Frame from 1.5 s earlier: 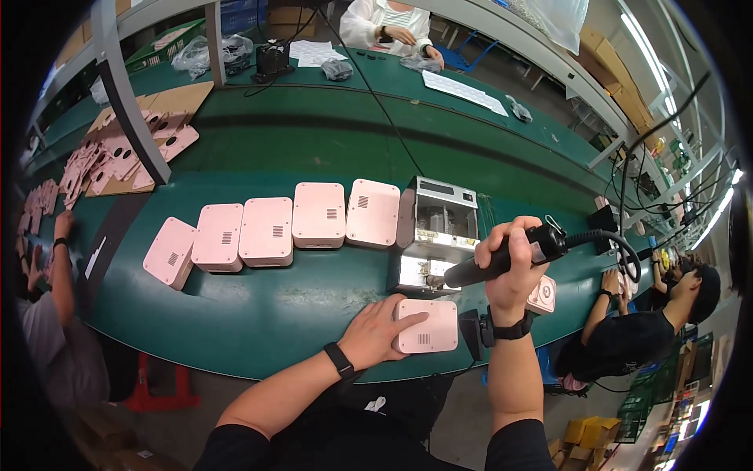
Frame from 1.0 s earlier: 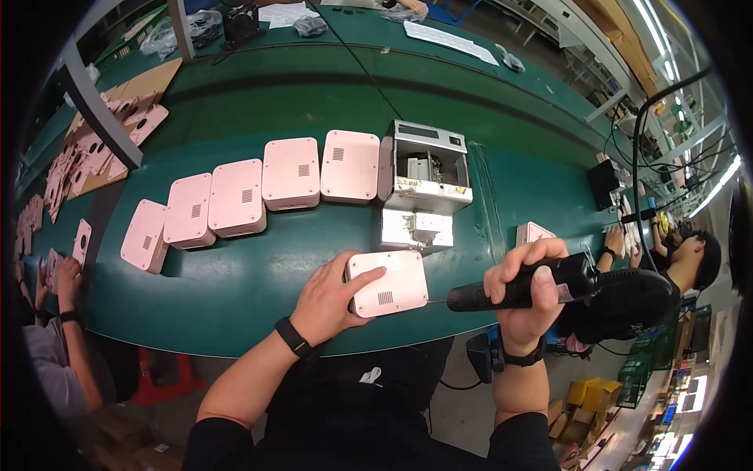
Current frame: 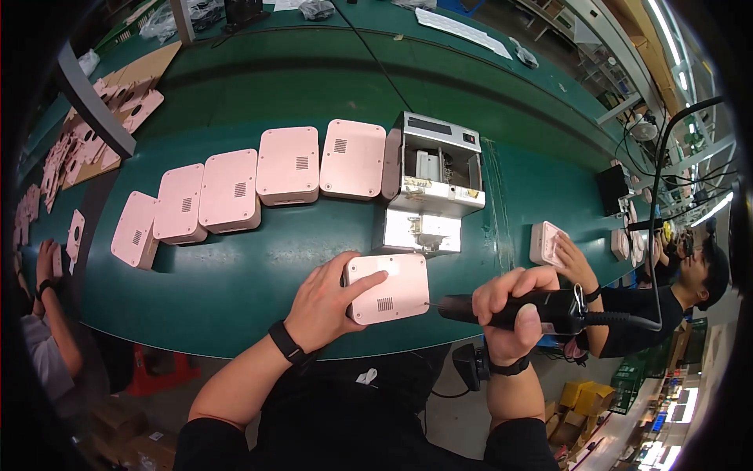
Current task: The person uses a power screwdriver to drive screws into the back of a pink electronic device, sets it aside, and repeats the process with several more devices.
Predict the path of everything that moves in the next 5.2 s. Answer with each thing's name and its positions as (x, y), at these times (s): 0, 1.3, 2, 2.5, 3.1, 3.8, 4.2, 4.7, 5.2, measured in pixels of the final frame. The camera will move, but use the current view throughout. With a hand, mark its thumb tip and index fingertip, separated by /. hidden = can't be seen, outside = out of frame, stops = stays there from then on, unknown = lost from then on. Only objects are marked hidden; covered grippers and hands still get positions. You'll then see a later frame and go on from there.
black power screwdriver: (518, 311) (523, 233) (490, 334) (483, 333) (514, 274) (452, 356) (439, 359) (530, 356) (493, 393)
pink electronic device: (387, 288) (389, 300) (385, 297) (385, 293) (386, 297) (389, 295) (390, 296) (411, 315) (526, 254)
left hand: (362, 319)/(385, 274) (368, 319)/(386, 275) (367, 318)/(387, 274) (366, 316)/(386, 272) (373, 316)/(388, 271) (381, 317)/(398, 275) (385, 317)/(396, 275) (388, 323)/(385, 276) (493, 237)/(492, 252)
right hand: (527, 309)/(521, 283) (526, 197)/(520, 196) (485, 333)/(487, 303) (471, 338)/(476, 303) (529, 249)/(517, 237) (443, 370)/(455, 323) (424, 376)/(437, 329) (529, 345)/(539, 330) (479, 383)/(495, 373)

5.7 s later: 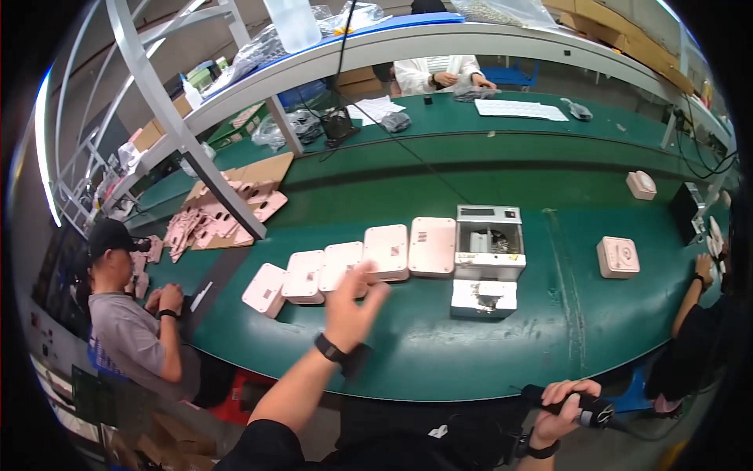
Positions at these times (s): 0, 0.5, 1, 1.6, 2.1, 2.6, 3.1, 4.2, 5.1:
black power screwdriver: (567, 404) (568, 396) (560, 359) (563, 321) (534, 286) (536, 306) (532, 300) (508, 290) (529, 293)
pink electronic device: (266, 290) (256, 319) (425, 351) (455, 347) (454, 348) (457, 349) (457, 348) (463, 345) (484, 344)
left hand: (382, 290)/(373, 266) (258, 321)/(254, 308) (427, 368)/(436, 346) (442, 379)/(448, 334) (443, 376)/(450, 335) (443, 379)/(451, 337) (444, 378)/(452, 335) (451, 374)/(459, 331) (471, 373)/(481, 332)
right hand: (576, 394)/(580, 386) (574, 386)/(579, 378) (546, 347)/(558, 340) (557, 300)/(564, 294) (522, 265)/(526, 260) (526, 293)/(531, 285) (522, 285)/(529, 279) (496, 277)/(503, 272) (523, 274)/(525, 266)

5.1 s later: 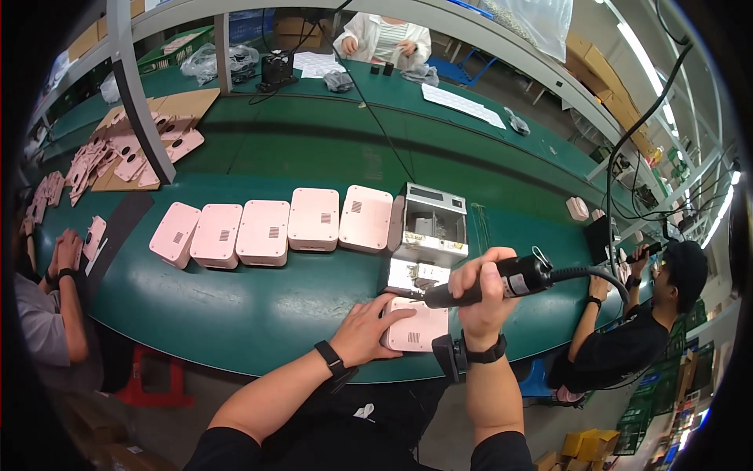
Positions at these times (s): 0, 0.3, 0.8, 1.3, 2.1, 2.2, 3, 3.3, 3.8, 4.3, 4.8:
black power screwdriver: (489, 283) (479, 289) (452, 296) (498, 269) (504, 278) (504, 276) (493, 313) (489, 312) (512, 344) (513, 351) (510, 357)
pink electronic device: (415, 325) (416, 325) (413, 326) (383, 328) stops
left hand: (401, 354)/(412, 313) (399, 354)/(413, 313) (400, 351)/(414, 316) (372, 357)/(381, 316) (365, 354)/(375, 313) (365, 355)/(376, 313) (365, 354)/(375, 314) (365, 356)/(374, 314) (399, 364)/(407, 344) (401, 364)/(406, 353) (403, 368)/(406, 359)
right hand: (487, 265)/(486, 257) (474, 274)/(473, 264) (430, 286)/(440, 276) (492, 248)/(494, 241) (512, 261)/(508, 253) (511, 256)/(506, 248) (493, 300)/(489, 291) (487, 298)/(484, 290) (552, 334)/(528, 321) (548, 348)/(525, 333) (532, 360)/(514, 340)

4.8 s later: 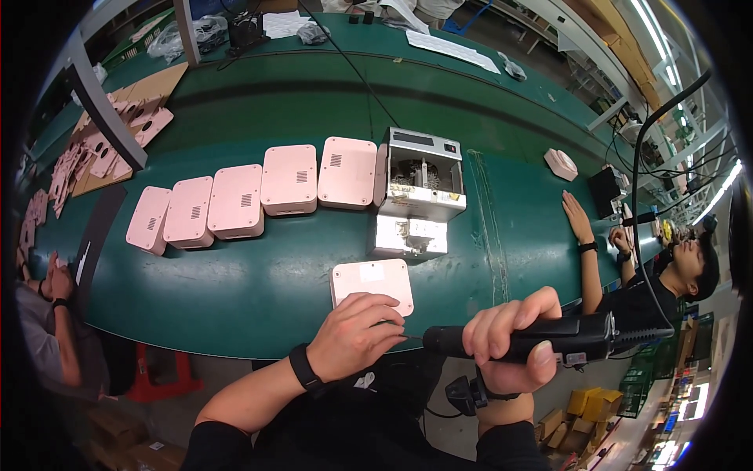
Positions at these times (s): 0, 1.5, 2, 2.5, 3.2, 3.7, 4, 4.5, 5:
black power screwdriver: (518, 340) (510, 231) (480, 292) (459, 316) (530, 203) (499, 221) (489, 263) (464, 321) (457, 310)
left hand: (398, 340)/(400, 330) (365, 328)/(359, 269) (364, 321)/(363, 263) stops
right hand: (545, 347)/(523, 317) (499, 206)/(501, 197) (479, 286)/(473, 264) (435, 327)/(444, 289) (535, 186)/(542, 172) (499, 190)/(496, 186) (490, 238)/(484, 231) (458, 326)/(460, 296) (449, 314)/(454, 286)

